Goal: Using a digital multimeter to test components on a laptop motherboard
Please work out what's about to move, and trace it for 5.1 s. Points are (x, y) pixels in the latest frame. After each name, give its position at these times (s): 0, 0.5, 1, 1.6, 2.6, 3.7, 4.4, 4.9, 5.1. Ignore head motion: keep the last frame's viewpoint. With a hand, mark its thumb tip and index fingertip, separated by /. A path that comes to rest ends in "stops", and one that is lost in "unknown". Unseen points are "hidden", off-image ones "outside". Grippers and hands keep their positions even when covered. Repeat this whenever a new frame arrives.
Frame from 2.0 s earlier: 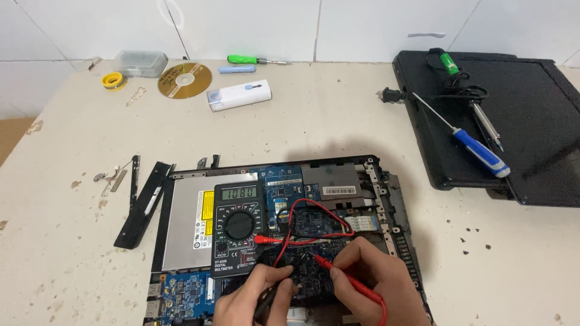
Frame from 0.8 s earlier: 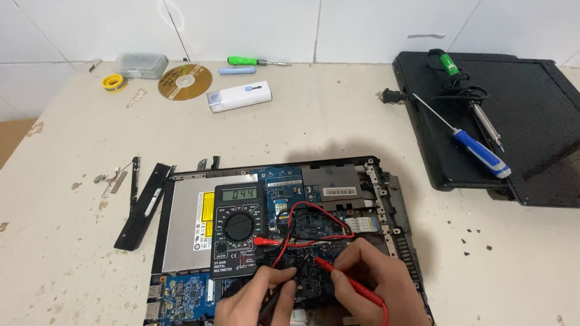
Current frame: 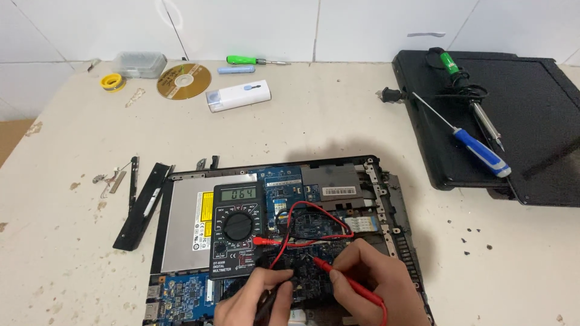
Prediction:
right hand: (331, 277)/(341, 282) (326, 278)/(333, 283) (326, 276)/(334, 282) (326, 276)/(336, 282) (325, 274)/(334, 280) stops

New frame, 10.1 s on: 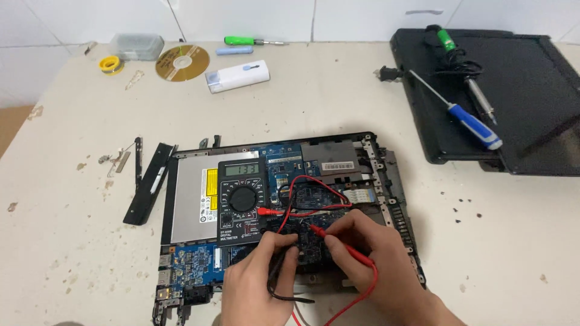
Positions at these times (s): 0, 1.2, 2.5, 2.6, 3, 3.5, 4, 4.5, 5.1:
red multimeter probe: (343, 245) (421, 160) hidden hidden (406, 245) (347, 165) (378, 194) (371, 195) (373, 189)
black multimeter probe: (278, 262) (217, 190) (230, 196) (237, 194) (242, 203) (269, 233) (289, 230) (308, 227) (312, 219)
left hand: (292, 251)/(295, 243) (235, 184)/(251, 177) (252, 186)/(265, 180) (255, 188)/(267, 180) (261, 198)/(272, 182) (283, 227)/(301, 222) (311, 239)/(317, 231) (319, 224)/(326, 209) (319, 224)/(322, 206)
right hand: (326, 240)/(330, 243) (434, 184)/(480, 160) unknown

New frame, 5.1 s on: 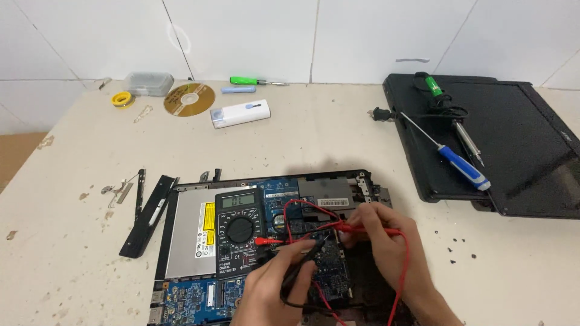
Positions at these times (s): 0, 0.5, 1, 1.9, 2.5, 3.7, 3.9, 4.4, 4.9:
red multimeter probe: (365, 230) (364, 238) (363, 239) (361, 240) (361, 242) (362, 244) stops
black multimeter probe: (304, 260) (301, 269) (301, 270) (301, 271) (301, 271) (302, 278) stops
left hand: (311, 265)/(315, 247) (314, 267)/(319, 250) (315, 268)/(319, 248) (315, 270)/(321, 249) (315, 269)/(321, 250) (317, 274)/(322, 259) stops
right hand: (362, 203)/(349, 228) (360, 208)/(351, 235) (361, 209)/(351, 237) (359, 211)/(349, 238) (359, 212)/(350, 238) (357, 214)/(350, 242) stops

